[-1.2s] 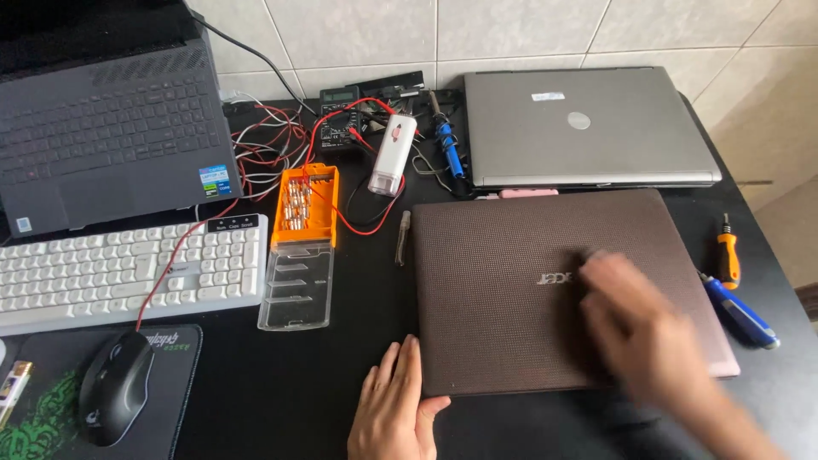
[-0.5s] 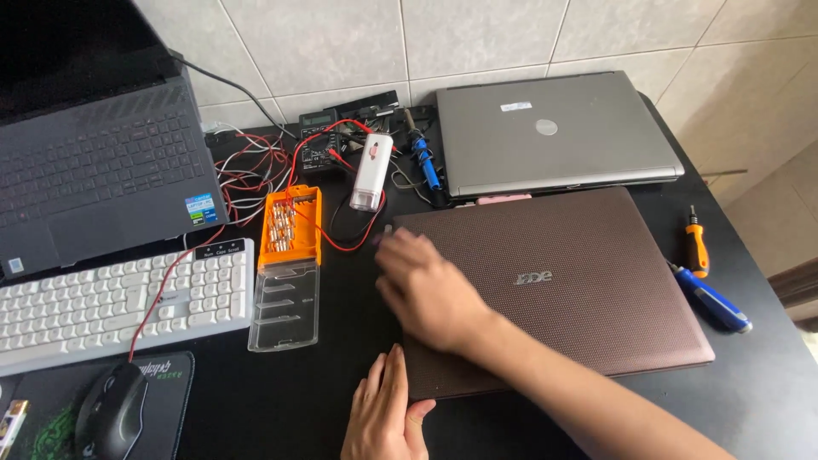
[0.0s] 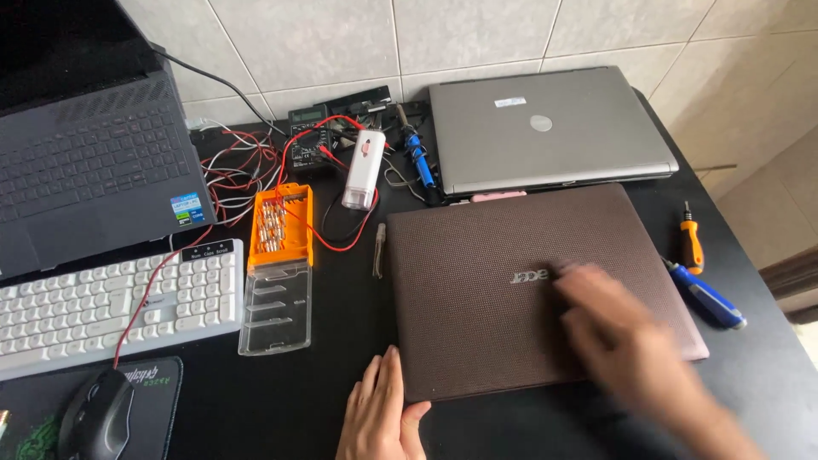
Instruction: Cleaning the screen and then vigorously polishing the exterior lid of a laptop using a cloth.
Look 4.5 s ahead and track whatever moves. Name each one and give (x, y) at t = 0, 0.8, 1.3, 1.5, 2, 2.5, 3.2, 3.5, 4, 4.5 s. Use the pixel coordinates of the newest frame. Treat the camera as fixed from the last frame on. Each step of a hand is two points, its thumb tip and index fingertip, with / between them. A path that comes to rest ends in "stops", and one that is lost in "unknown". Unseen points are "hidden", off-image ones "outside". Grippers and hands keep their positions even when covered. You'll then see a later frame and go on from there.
small dark purple cloth: (564, 272) (377, 263) (592, 276) (595, 212) (383, 252) (565, 284) (402, 234) (417, 333) (597, 222) (395, 260)
right hand: (571, 324)/(558, 285) (376, 311)/(366, 279) (598, 324)/(586, 286) (588, 239)/(587, 207) (379, 301)/(366, 274) (568, 336)/(555, 301) (399, 285)/(393, 253) (428, 390)/(406, 354) (584, 245)/(589, 216) (392, 309)/(384, 274)

